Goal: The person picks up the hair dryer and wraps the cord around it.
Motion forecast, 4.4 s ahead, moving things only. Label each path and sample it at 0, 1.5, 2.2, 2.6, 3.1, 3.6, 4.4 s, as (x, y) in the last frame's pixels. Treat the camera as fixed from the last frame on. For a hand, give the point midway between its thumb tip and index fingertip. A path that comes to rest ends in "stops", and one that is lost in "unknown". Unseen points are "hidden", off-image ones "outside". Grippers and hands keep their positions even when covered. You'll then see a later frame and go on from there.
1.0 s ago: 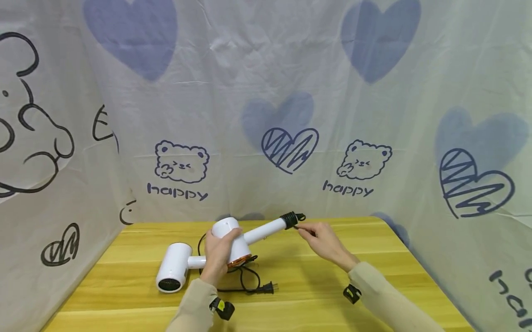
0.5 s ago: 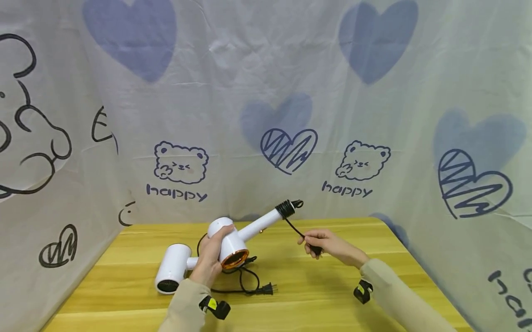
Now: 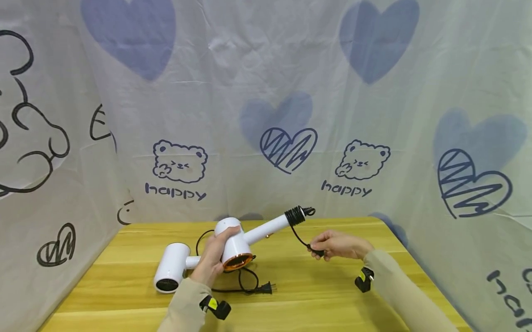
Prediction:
white hair dryer with black cord: (251, 237) (269, 257) (278, 256) (290, 256) (297, 257) stops
left hand: (235, 225) (254, 237) (261, 233) (273, 240) (281, 241) stops
right hand: (306, 245) (297, 239) (300, 251) (311, 253) (317, 255) stops

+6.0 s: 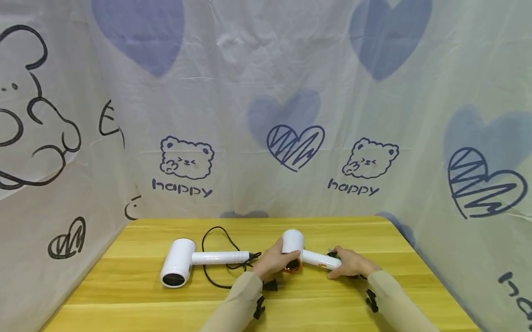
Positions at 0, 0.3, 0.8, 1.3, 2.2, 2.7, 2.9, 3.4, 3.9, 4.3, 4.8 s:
white hair dryer with black cord: (308, 257) (314, 259) (318, 259) stops
white hair dryer with black cord: (198, 258) (198, 258) (198, 258) (198, 258) (198, 258) (198, 258) (198, 259) (204, 256) (223, 231) (233, 225) (233, 229)
left hand: (289, 240) (294, 241) (297, 242) (275, 236) (212, 235) (194, 238) (188, 242) (192, 248) (211, 227) (220, 223) (220, 224)
right hand: (324, 258) (331, 261) (334, 260) (322, 251) (303, 248) (294, 253) (290, 256) (285, 258) (272, 234) (275, 228) (277, 234)

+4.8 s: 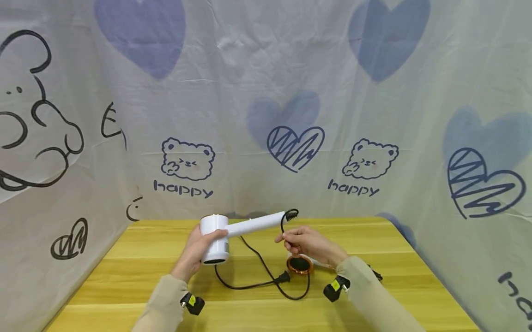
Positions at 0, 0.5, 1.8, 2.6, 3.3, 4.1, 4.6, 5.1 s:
white hair dryer with black cord: (234, 230) (236, 240) (232, 242) (231, 247) (228, 237) (228, 227) (232, 232) (232, 240)
left hand: (221, 225) (223, 229) (223, 233) (219, 237) (214, 232) (216, 223) (222, 228) (223, 234)
right hand: (277, 235) (286, 234) (289, 240) (281, 236) (275, 227) (274, 222) (280, 231) (286, 231)

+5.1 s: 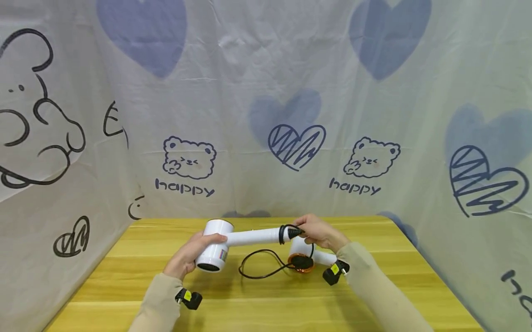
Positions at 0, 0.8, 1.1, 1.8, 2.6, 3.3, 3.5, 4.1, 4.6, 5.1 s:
white hair dryer with black cord: (234, 239) (231, 228) (223, 218) (221, 214) (241, 225) (244, 235) (243, 234) (240, 224) (233, 221) (238, 219)
left hand: (225, 233) (216, 220) (208, 214) (208, 213) (230, 221) (233, 224) (231, 224) (224, 216) (219, 218) (227, 219)
right hand: (287, 230) (279, 216) (278, 205) (277, 207) (291, 215) (290, 222) (288, 220) (282, 209) (282, 211) (284, 216)

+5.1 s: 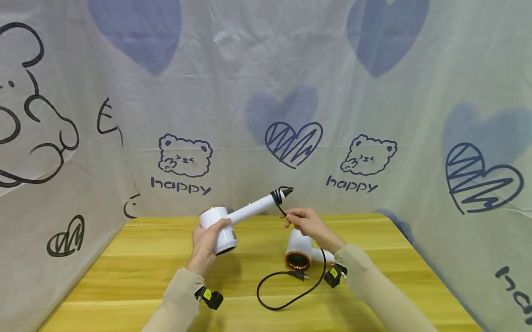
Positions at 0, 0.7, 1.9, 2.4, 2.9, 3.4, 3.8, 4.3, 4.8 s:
white hair dryer with black cord: (235, 218) (240, 223) (242, 232) (240, 228) (237, 222) (235, 224) (234, 223) (235, 220) (242, 219)
left hand: (223, 217) (230, 223) (233, 225) (226, 219) (221, 217) (221, 220) (220, 219) (222, 218) (230, 218)
right hand: (281, 214) (288, 218) (289, 205) (283, 206) (279, 211) (279, 214) (280, 214) (284, 223) (288, 220)

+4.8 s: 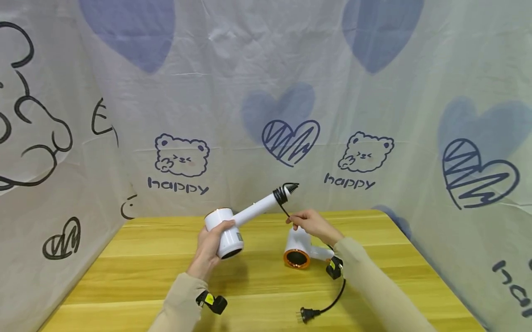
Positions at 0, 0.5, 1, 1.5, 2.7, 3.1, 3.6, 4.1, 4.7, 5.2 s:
white hair dryer with black cord: (240, 219) (246, 226) (243, 232) (243, 228) (231, 213) (229, 213) (240, 221) (246, 234) stops
left hand: (228, 217) (235, 223) (232, 222) (229, 220) (219, 215) (219, 215) (232, 221) (238, 229) stops
right hand: (286, 218) (294, 211) (287, 211) (283, 211) (279, 204) (291, 216) (297, 211) (295, 206) stops

